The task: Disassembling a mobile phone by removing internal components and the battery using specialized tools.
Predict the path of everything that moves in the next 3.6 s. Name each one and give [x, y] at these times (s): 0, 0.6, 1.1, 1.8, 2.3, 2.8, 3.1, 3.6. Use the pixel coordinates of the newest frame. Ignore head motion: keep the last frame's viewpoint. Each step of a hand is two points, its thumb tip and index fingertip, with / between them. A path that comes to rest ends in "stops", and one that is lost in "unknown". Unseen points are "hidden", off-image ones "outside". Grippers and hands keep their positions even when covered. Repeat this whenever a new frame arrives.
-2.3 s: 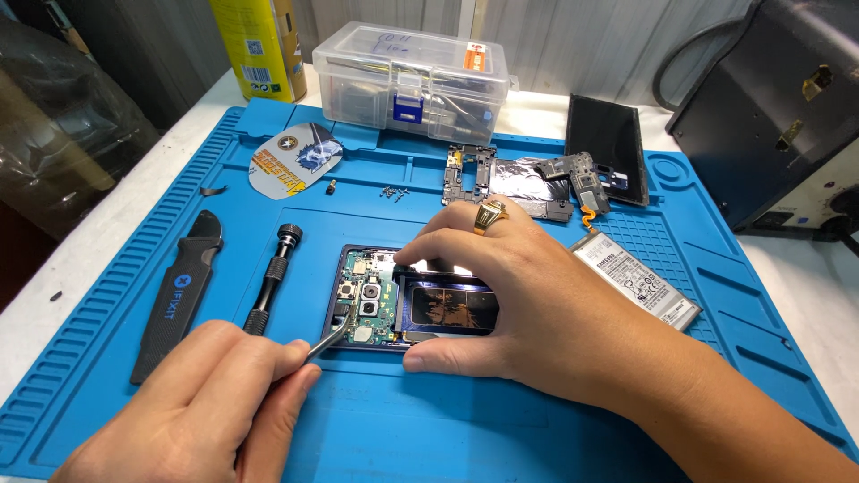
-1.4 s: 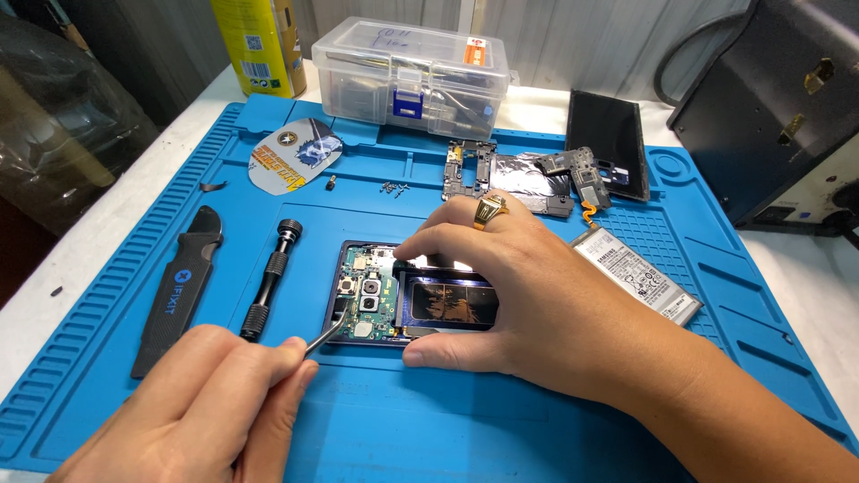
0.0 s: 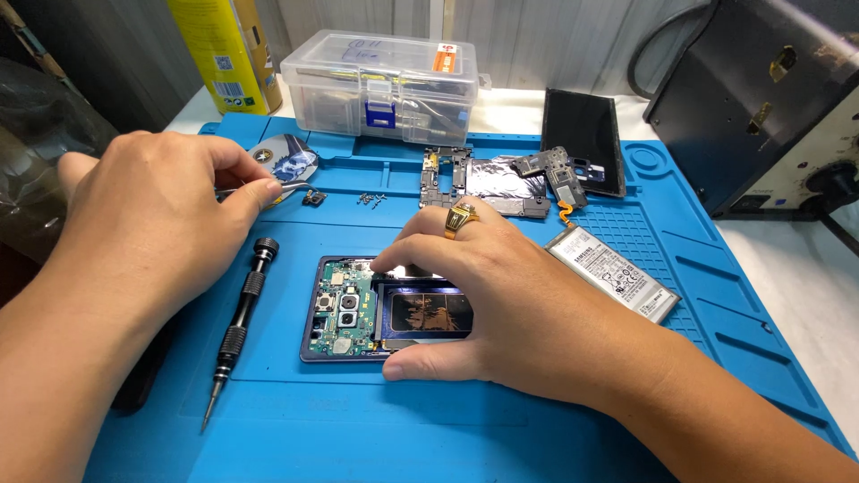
curved metal tweezers: [262, 190] [261, 194] [210, 177] [273, 303] [291, 330] [293, 330] [291, 330] [253, 329]
left hand: [269, 182]/[245, 186] [258, 184]/[244, 189] [228, 175]/[222, 170] [252, 336]/[253, 343] [300, 345]/[297, 327] [306, 348]/[302, 328] [301, 346]/[297, 327] [267, 345]/[261, 332]
right hand: [381, 368]/[378, 278] [381, 369]/[378, 280] [390, 374]/[371, 272] [560, 153]/[546, 131] [547, 247]/[539, 238] [526, 299]/[538, 300] [525, 293]/[542, 305] [526, 340]/[520, 290]

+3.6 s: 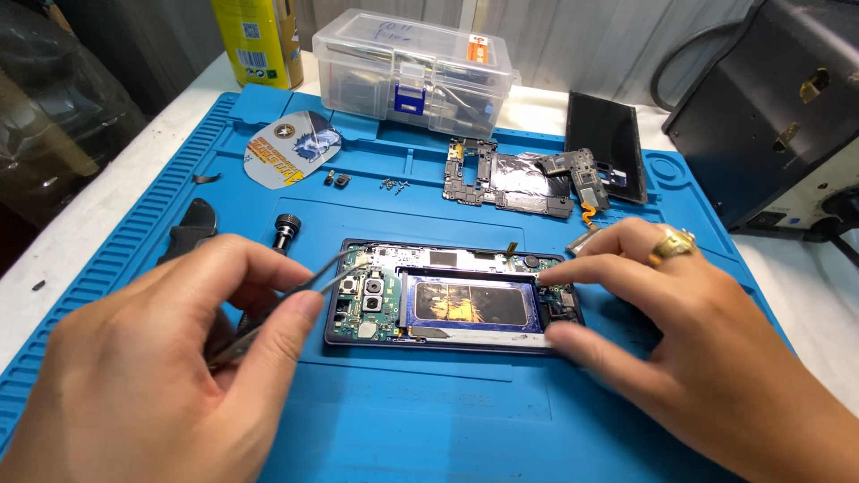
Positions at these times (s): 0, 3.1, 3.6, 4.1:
opened blue smartphone: [456, 299] [529, 239] [515, 280] [508, 296]
right hand: [555, 338]/[550, 288] [495, 341]/[505, 98] [469, 368]/[448, 218] [460, 385]/[446, 247]

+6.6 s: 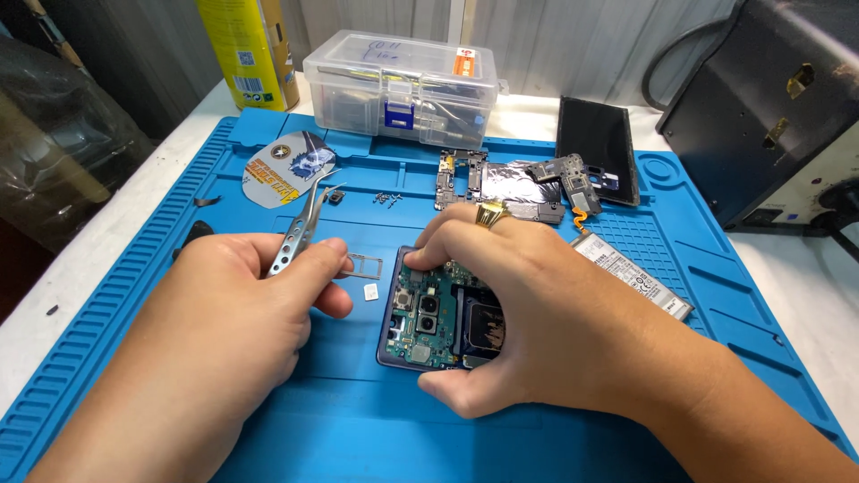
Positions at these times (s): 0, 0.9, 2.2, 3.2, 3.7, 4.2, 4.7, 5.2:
curved metal tweezers: [301, 225] [354, 127] [304, 149] [282, 289] [296, 287] [304, 281] [316, 333] [308, 353]
opened blue smartphone: [483, 319] [494, 327] [480, 323] [460, 327] stops
SIM card tray: [360, 266] [380, 176] [369, 178] stops
left hand: [335, 243]/[333, 293] [364, 147]/[350, 147] [328, 165]/[306, 184] [291, 305]/[295, 293] [318, 297]/[326, 289] [325, 291]/[326, 295] [293, 363]/[304, 347] [299, 375]/[305, 365]
right hand: [438, 395]/[416, 285] [438, 392]/[416, 289] [424, 390]/[416, 292] [383, 282]/[405, 283] [392, 267]/[408, 268] stops

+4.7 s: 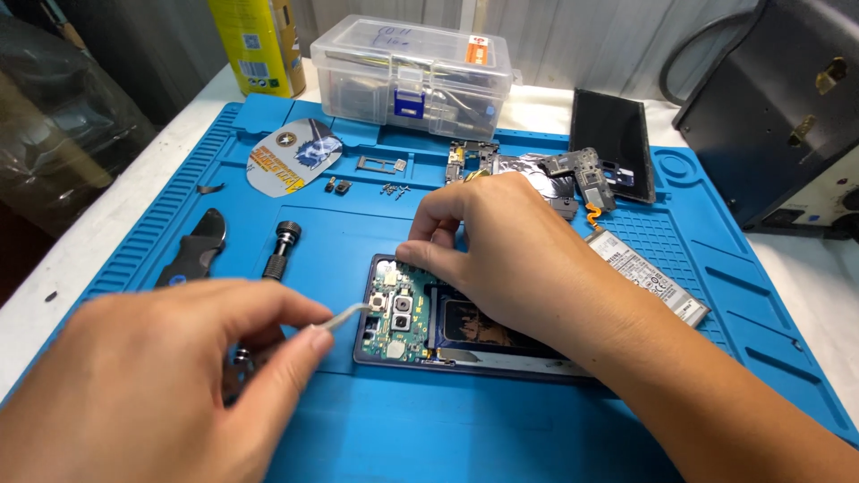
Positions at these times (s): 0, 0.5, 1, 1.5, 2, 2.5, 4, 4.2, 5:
curved metal tweezers: [322, 326] [313, 346] [315, 349] [316, 344] [286, 351] [299, 343] [314, 338] [315, 341] [308, 346]
left hand: [298, 356]/[309, 340] [304, 368]/[310, 359] [299, 372]/[306, 369] [296, 370]/[306, 371] [277, 378]/[295, 357] [284, 367]/[302, 358] [293, 359]/[306, 351] [291, 359]/[305, 351] [291, 363]/[304, 363]
right hand: [401, 254]/[416, 254] [400, 253]/[416, 255] [400, 253]/[416, 256] [400, 254]/[415, 255] [439, 361]/[437, 328] [439, 378]/[441, 348] [436, 376]/[447, 352] [445, 346]/[459, 321] [398, 257]/[408, 261]

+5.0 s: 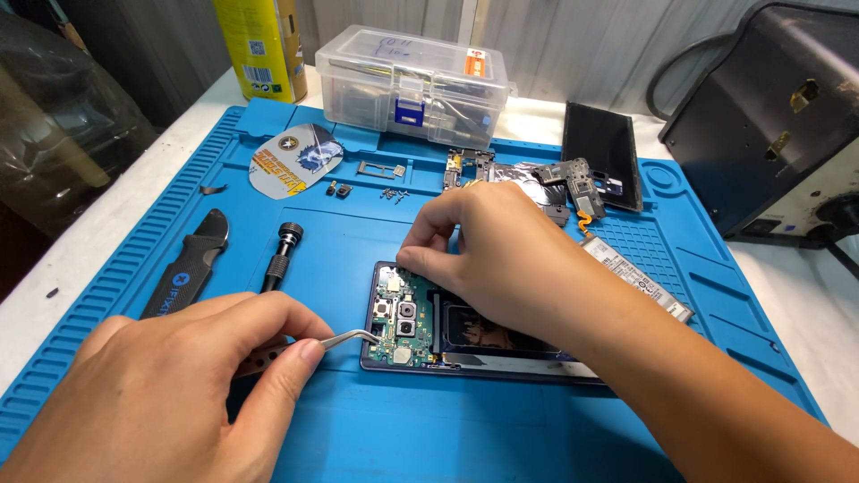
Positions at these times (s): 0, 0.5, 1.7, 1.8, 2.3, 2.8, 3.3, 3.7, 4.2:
curved metal tweezers: [311, 347] [315, 336] [391, 230] [393, 229] [414, 224] [499, 260] [502, 271] [427, 218] [304, 343]
left hand: [294, 364]/[307, 364] [293, 349]/[309, 354] [414, 260]/[385, 260] [413, 261]/[385, 261] [432, 260]/[412, 259] [499, 301]/[480, 280] [490, 295]/[485, 276] [438, 245]/[418, 257] [283, 362]/[295, 356]
right hand: [401, 260]/[411, 264] [460, 308]/[447, 271] [489, 300]/[489, 273] [494, 298]/[490, 277] [595, 271]/[571, 241] [573, 284]/[566, 277] [562, 269]/[557, 264] [525, 301]/[506, 270] [422, 392]/[399, 318]

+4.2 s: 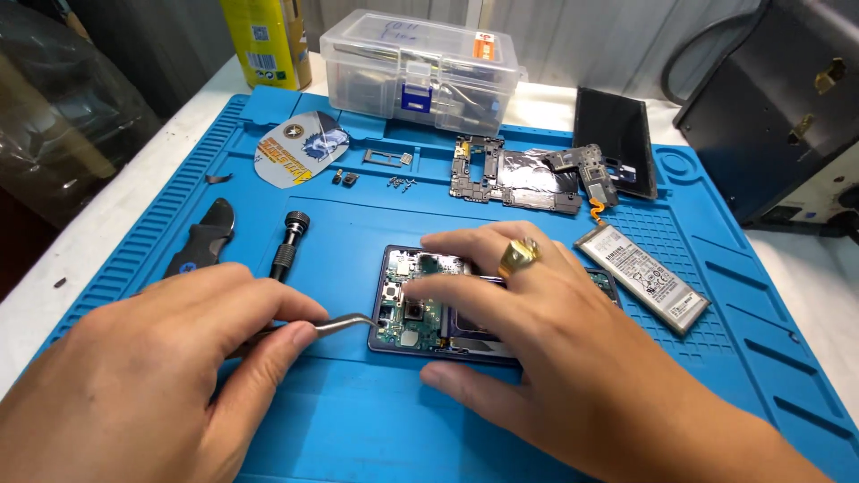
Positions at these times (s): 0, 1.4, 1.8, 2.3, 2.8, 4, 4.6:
curved metal tweezers: [311, 329] [324, 328] [326, 328] [329, 333] [329, 332] [330, 311] [331, 253]
opened blue smartphone: [476, 314] [488, 310] [487, 312] [499, 322] [491, 319] [503, 325] [503, 325]
left hand: [291, 348]/[303, 341] [300, 335]/[309, 349] [302, 336]/[309, 349] [304, 335]/[310, 356] [305, 336]/[312, 353] [304, 316]/[313, 328] [324, 268]/[328, 264]
right hand: [430, 379]/[407, 304] [427, 373]/[448, 269] [425, 386]/[463, 261] [469, 302]/[462, 258] [482, 287]/[472, 261] [454, 289]/[450, 261] [421, 254]/[430, 256]

